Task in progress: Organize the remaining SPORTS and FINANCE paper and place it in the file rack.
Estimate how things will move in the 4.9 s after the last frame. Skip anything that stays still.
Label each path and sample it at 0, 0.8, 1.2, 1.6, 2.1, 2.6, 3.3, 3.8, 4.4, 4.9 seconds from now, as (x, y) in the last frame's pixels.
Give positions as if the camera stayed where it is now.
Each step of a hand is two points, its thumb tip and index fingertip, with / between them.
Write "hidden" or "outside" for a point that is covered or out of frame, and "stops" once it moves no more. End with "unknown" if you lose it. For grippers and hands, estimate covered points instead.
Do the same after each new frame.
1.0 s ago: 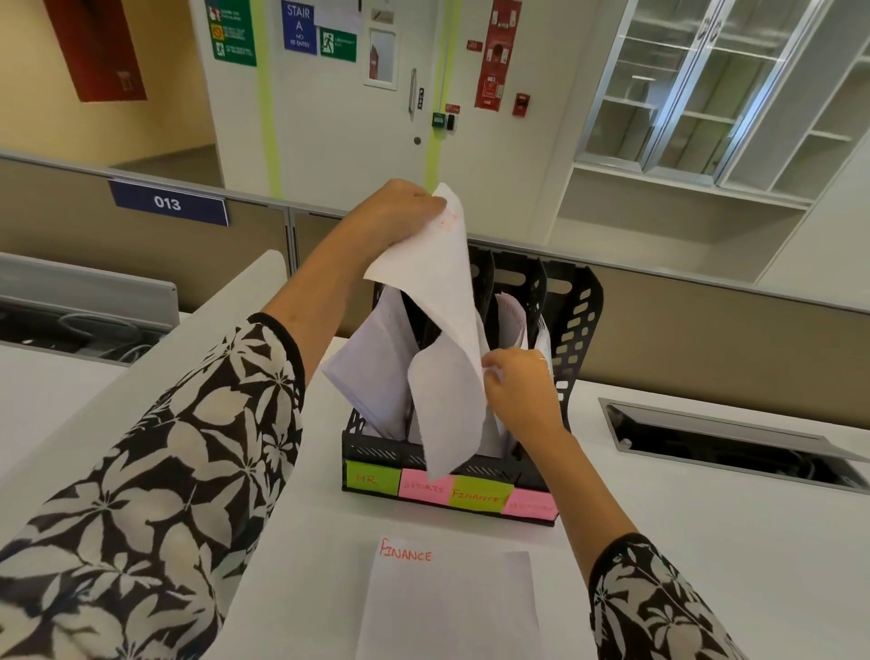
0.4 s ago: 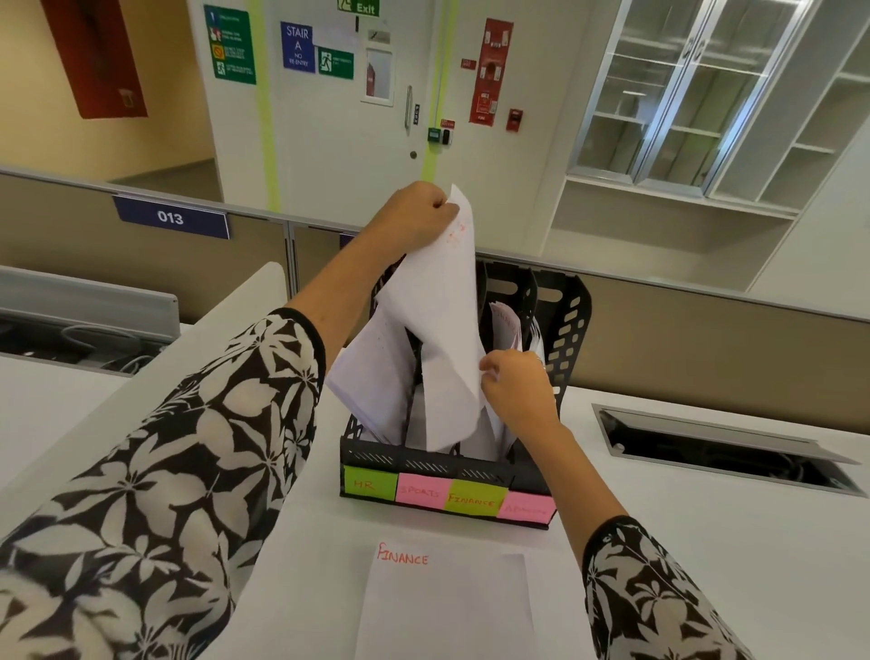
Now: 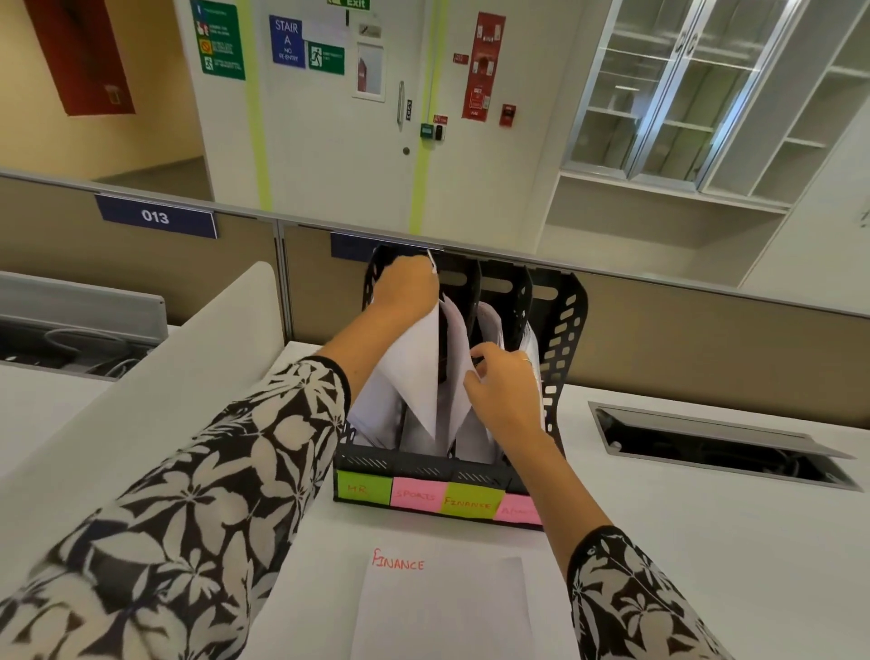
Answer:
white paper sheet marked SPORTS: (415, 357) (416, 379) (416, 379) (416, 379) (416, 379) hidden hidden hidden hidden hidden
white paper sheet marked FINANCE: (443, 612) (443, 612) (443, 612) outside outside (474, 532) (436, 411) (496, 333) (496, 378) (489, 381)
left hand: (425, 271)/(420, 286) (399, 334)/(412, 327) (365, 596)/(354, 556) (377, 622)/(378, 622) (424, 458)/(430, 468) (471, 399)/(453, 400) (481, 287)/(462, 298) (526, 228)/(504, 239) (492, 316)/(484, 322) (489, 316)/(491, 336)
right hand: (471, 366)/(470, 353) (495, 428)/(492, 413) (539, 638)/(563, 606) outside/(528, 654) (551, 622)/(557, 567) (546, 561)/(539, 487) (486, 353)/(505, 372) (537, 358)/(525, 349) (516, 358)/(514, 359) (510, 354)/(505, 355)

